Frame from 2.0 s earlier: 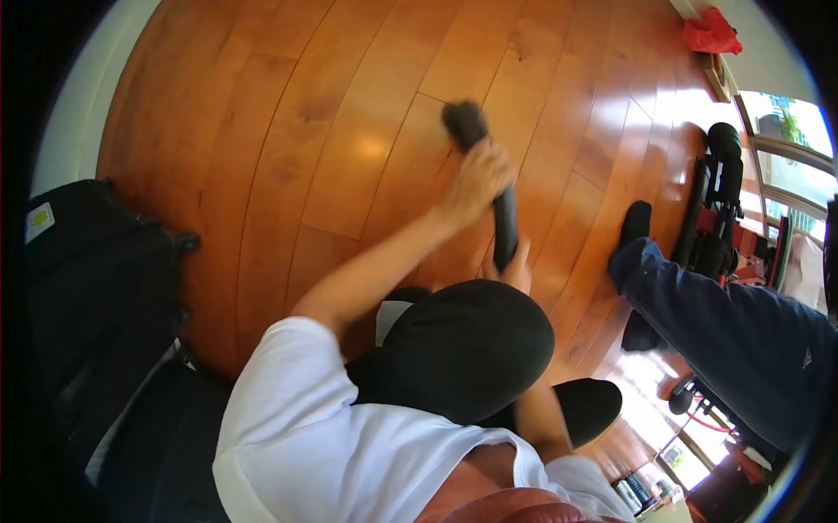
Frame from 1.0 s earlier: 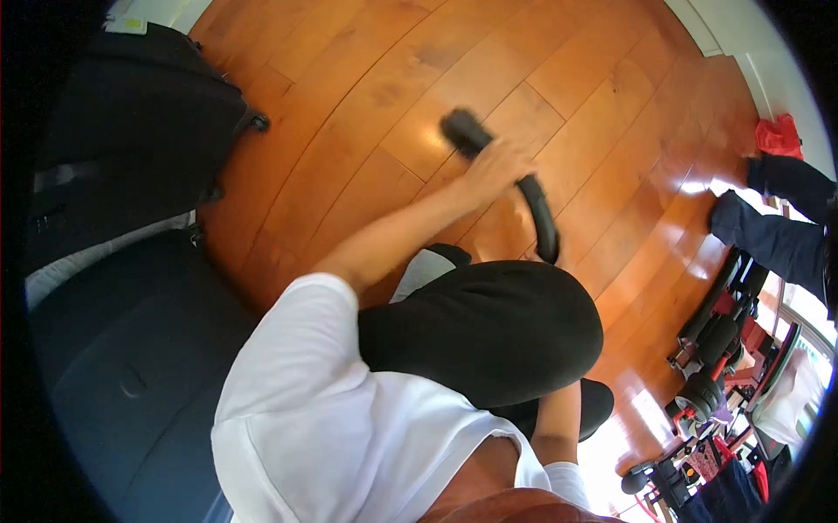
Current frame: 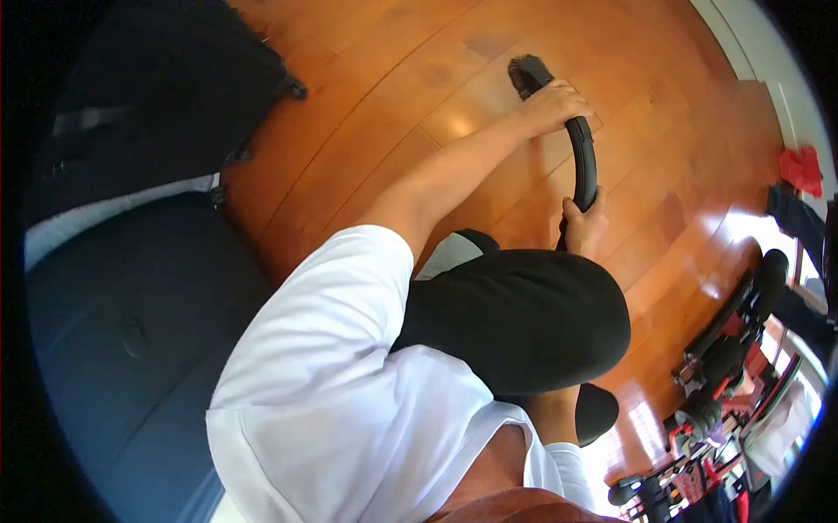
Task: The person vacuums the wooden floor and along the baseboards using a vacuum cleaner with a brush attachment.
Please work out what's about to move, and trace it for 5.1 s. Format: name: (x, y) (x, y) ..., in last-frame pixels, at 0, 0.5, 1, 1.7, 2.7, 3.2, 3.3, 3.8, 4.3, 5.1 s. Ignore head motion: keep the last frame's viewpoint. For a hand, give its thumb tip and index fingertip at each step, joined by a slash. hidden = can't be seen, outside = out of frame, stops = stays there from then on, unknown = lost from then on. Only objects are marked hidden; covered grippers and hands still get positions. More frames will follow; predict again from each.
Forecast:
black vacuum hose wand with brush attachment: (579, 131) (614, 252) (614, 242) (644, 273) (710, 305) (626, 405) (654, 385) (644, 411) (669, 397) (627, 435)
left hand: (567, 125)/(580, 125) (619, 245)/(624, 246) (575, 181)/(587, 155) (579, 185)/(593, 163) (580, 188)/(597, 169) stops
right hand: (562, 204)/(579, 194) (592, 287)/(618, 275) (585, 283)/(629, 266) (616, 298)/(654, 288) (697, 308)/(721, 310) (606, 415)/(635, 411) (633, 396)/(661, 391) (628, 413)/(652, 413) (655, 397)/(672, 403) (610, 446)/(625, 443)

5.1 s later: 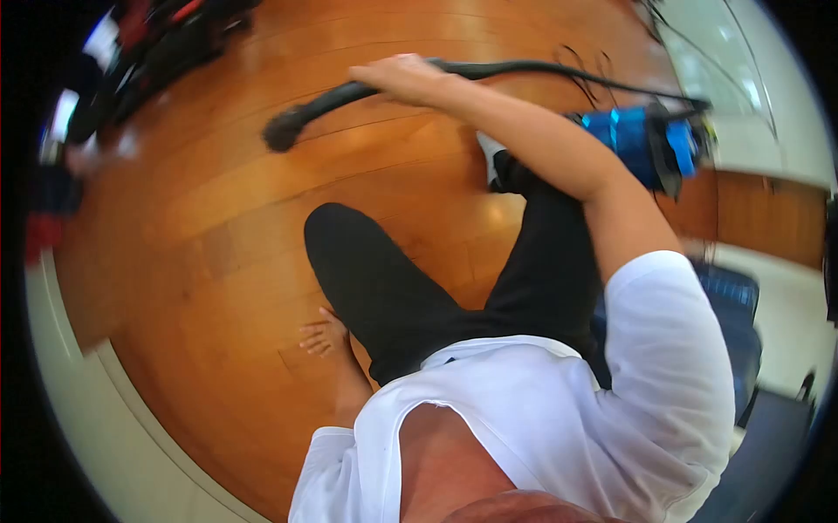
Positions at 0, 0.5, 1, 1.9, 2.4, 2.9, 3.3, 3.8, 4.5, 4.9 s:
black vacuum hose wand with brush attachment: (351, 93) (619, 64) (645, 177) (582, 260) (599, 238) (622, 234) (622, 227) (626, 221) (731, 246) (806, 256)
left hand: (318, 306)/(295, 329) (323, 275)/(282, 266) (509, 151)/(518, 125) (561, 222)/(580, 228) (576, 224)/(596, 224) (595, 220)/(615, 210) (614, 203)/(633, 202) (615, 190)/(616, 199) (729, 156)/(722, 160) unknown
right hand: (379, 91)/(359, 78) (591, 76)/(596, 63) (667, 181)/(665, 171) (583, 252)/(584, 255) (603, 230)/(604, 233) (616, 223)/(614, 219) (612, 216)/(609, 217) (609, 215)/(606, 217) (711, 242)/(706, 245) (810, 241)/(799, 255)

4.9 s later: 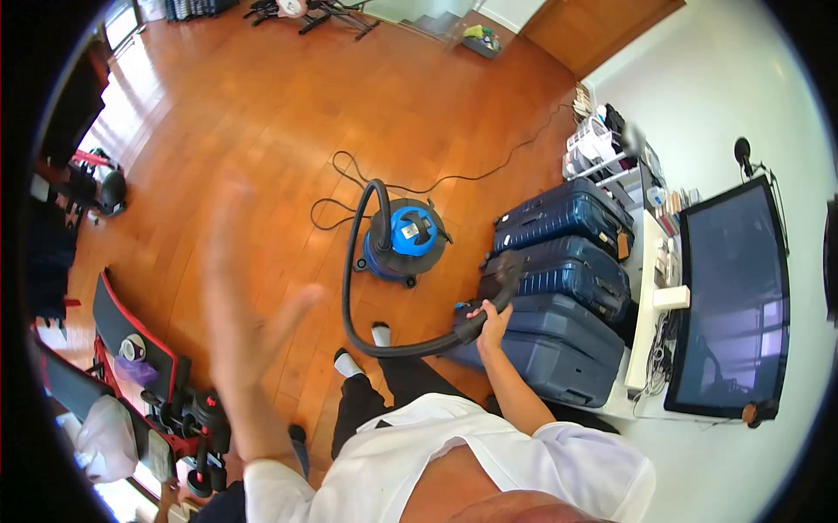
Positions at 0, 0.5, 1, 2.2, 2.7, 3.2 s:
black vacuum hose wand with brush attachment: (499, 301) (502, 221) (415, 206) (316, 96) (320, 90) (334, 81)
right hand: (486, 301)/(501, 293) (494, 260)/(506, 234) (423, 240)/(427, 213) (420, 222)/(431, 214) (418, 218)/(418, 219) (420, 217)/(418, 221)

